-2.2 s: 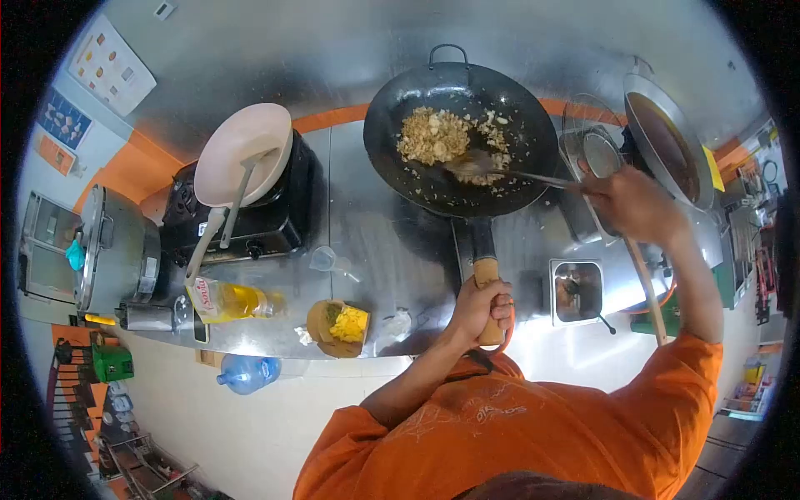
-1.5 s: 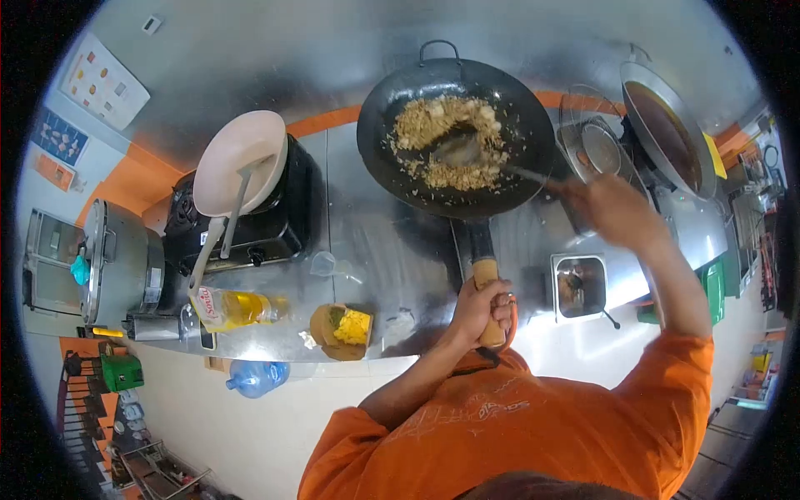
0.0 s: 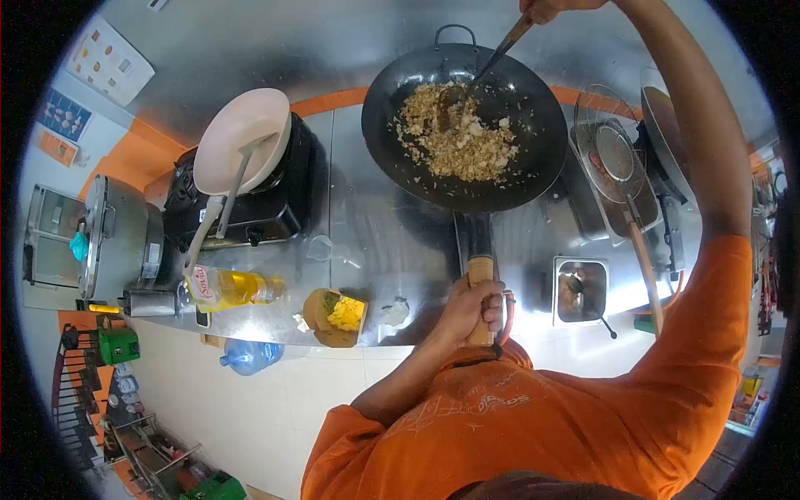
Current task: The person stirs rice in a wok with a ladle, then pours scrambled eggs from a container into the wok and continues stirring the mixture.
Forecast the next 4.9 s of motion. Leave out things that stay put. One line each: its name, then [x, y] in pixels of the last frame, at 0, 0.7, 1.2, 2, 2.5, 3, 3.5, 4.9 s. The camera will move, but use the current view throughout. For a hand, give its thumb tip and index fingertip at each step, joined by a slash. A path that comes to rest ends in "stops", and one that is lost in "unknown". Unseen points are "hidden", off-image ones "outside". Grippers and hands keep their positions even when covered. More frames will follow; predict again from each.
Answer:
metal spatula ladle with wooden handle: [490, 65] [512, 76] [509, 71] [547, 88] [540, 87] [516, 84] [487, 81] [504, 93]
right hand: [538, 27]/[537, 18] [561, 44]/[560, 33] [559, 40]/[561, 30] [601, 71]/[613, 63] [579, 51]/[588, 36] unknown

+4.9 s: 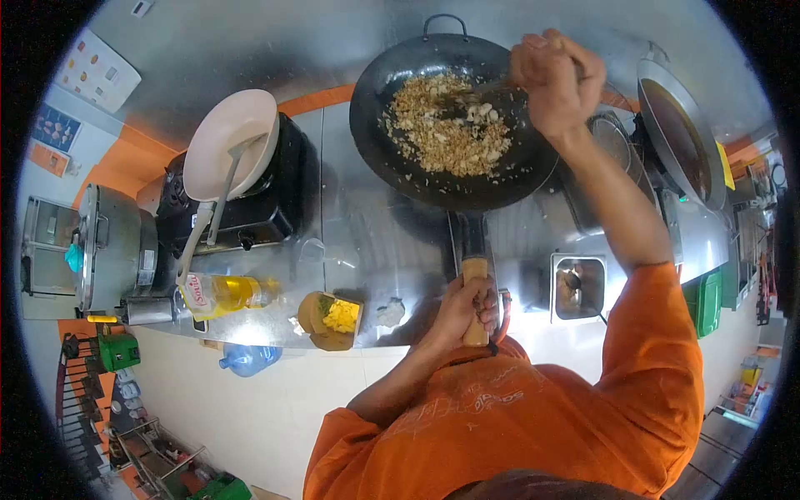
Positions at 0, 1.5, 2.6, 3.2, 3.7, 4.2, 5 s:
black wok with wooden handle: [454, 127] [459, 128] [459, 129] [454, 128] [452, 130] [453, 114] [473, 131]
metal spatula ladle with wooden handle: [495, 89] [489, 48] [517, 58] [579, 147] [535, 159] [598, 108] [563, 163]
left hand: [490, 280]/[489, 285] [491, 281]/[491, 284] [491, 281]/[490, 285] [499, 281]/[494, 279] [498, 283]/[490, 285] [494, 308]/[496, 311] [500, 281]/[495, 281]
right hand: [561, 40]/[559, 67] outside/[531, 5] [581, 13]/[588, 22] [628, 136]/[621, 130] [594, 174]/[582, 167] [662, 157]/[654, 134] [613, 216]/[611, 197]

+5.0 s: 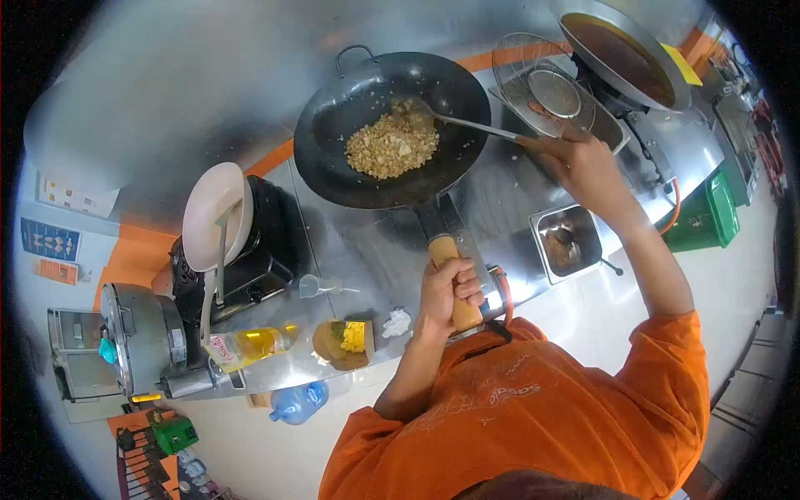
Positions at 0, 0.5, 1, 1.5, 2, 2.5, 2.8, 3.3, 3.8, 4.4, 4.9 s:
black wok with wooden handle: [392, 135] [412, 136] [400, 139] [388, 147] [378, 154] [386, 153] [379, 147] [379, 126] [384, 131] [384, 97] [330, 101]
metal spatula ladle with wooden handle: [488, 129] [513, 136] [471, 181] [433, 193] [428, 210] [451, 203] [448, 188] [469, 188] [478, 205] [475, 160] [432, 170]
left hand: [468, 260]/[463, 261] [473, 263]/[472, 259] [456, 266]/[469, 255] [445, 243]/[471, 244] [434, 243]/[469, 238] [471, 241]/[483, 248] [483, 242]/[494, 252] [417, 183]/[430, 190] [408, 148]/[423, 158] [455, 147]/[467, 161] [396, 118]/[420, 104]
right hand: [557, 157]/[548, 140] [576, 179]/[570, 157] [506, 233]/[511, 214] [472, 298]/[462, 250] [467, 314]/[455, 284] [466, 309]/[472, 291] [481, 309]/[479, 297] [475, 256]/[468, 246] [489, 247]/[481, 237] [509, 247]/[498, 236] [423, 178]/[416, 163]

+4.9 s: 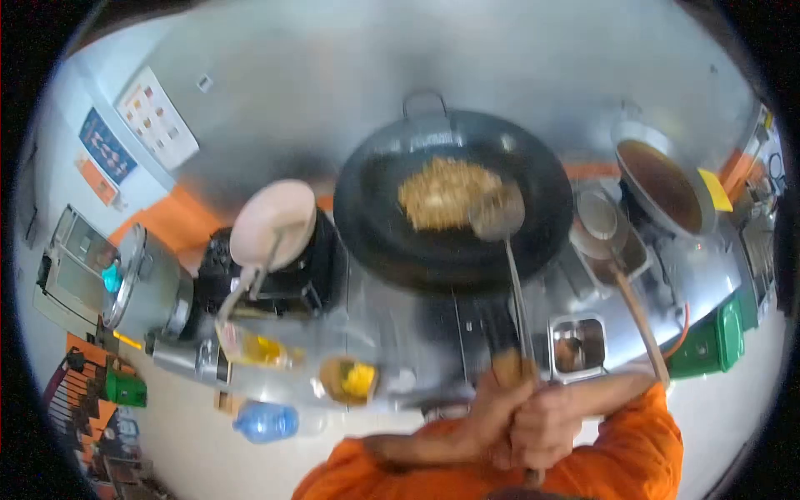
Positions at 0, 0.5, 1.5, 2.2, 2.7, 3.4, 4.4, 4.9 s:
black wok with wooden handle: [454, 206] [473, 202] [463, 277] [439, 258] [443, 254] stops
metal spatula ladle with wooden handle: [519, 306] [532, 287] [508, 341] [545, 254] [507, 266] [513, 261] [501, 255] [496, 246]
left hand: [503, 246]/[529, 245] [483, 243]/[493, 242] [521, 363]/[522, 369] [491, 366]/[490, 360] stops
right hand: [509, 310]/[507, 294] [526, 330]/[524, 319] [510, 426]/[517, 402] [588, 243]/[592, 241] [544, 268]/[547, 266] [538, 258]/[550, 260] [547, 252]/[560, 254] [527, 256]/[536, 259]

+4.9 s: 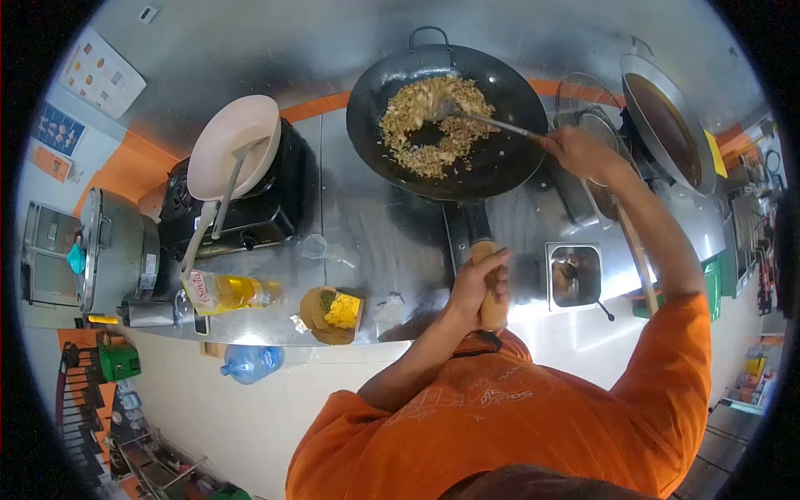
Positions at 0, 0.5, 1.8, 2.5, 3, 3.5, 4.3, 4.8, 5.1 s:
black wok with wooden handle: [448, 126] [466, 121] [454, 123] [452, 124] [457, 120] [452, 122] [445, 126] [431, 126] [431, 126]
metal spatula ladle with wooden handle: [506, 126] [577, 117] [534, 135] [574, 110] [501, 59] [519, 83] [548, 129] [502, 141] [510, 156]
left hand: [506, 263]/[500, 265] [487, 292]/[487, 302] [508, 270]/[500, 268] [498, 262]/[497, 260] [484, 262]/[482, 260] unknown
right hand: [546, 140]/[552, 146] [651, 153]/[653, 141] [575, 148]/[585, 155] [611, 108]/[627, 116] [555, 44]/[568, 38] unknown

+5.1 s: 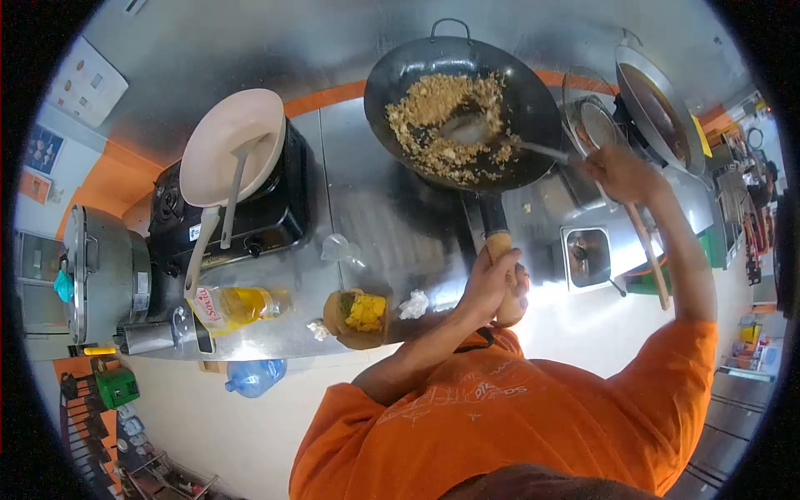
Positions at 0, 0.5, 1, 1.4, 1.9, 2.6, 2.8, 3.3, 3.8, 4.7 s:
metal spatula ladle with wooden handle: [535, 147] [531, 145] [532, 143] [541, 134] [536, 143] [543, 152] [546, 152] [548, 133] [538, 114] [535, 150]
right hand: [575, 161]/[574, 162] [567, 144]/[578, 154] [571, 145]/[580, 152] [573, 144]/[582, 152] [607, 136]/[608, 140] [611, 150]/[614, 153] [607, 155]/[615, 159] [604, 137]/[597, 134] [590, 121]/[585, 119] [608, 162]/[606, 156]

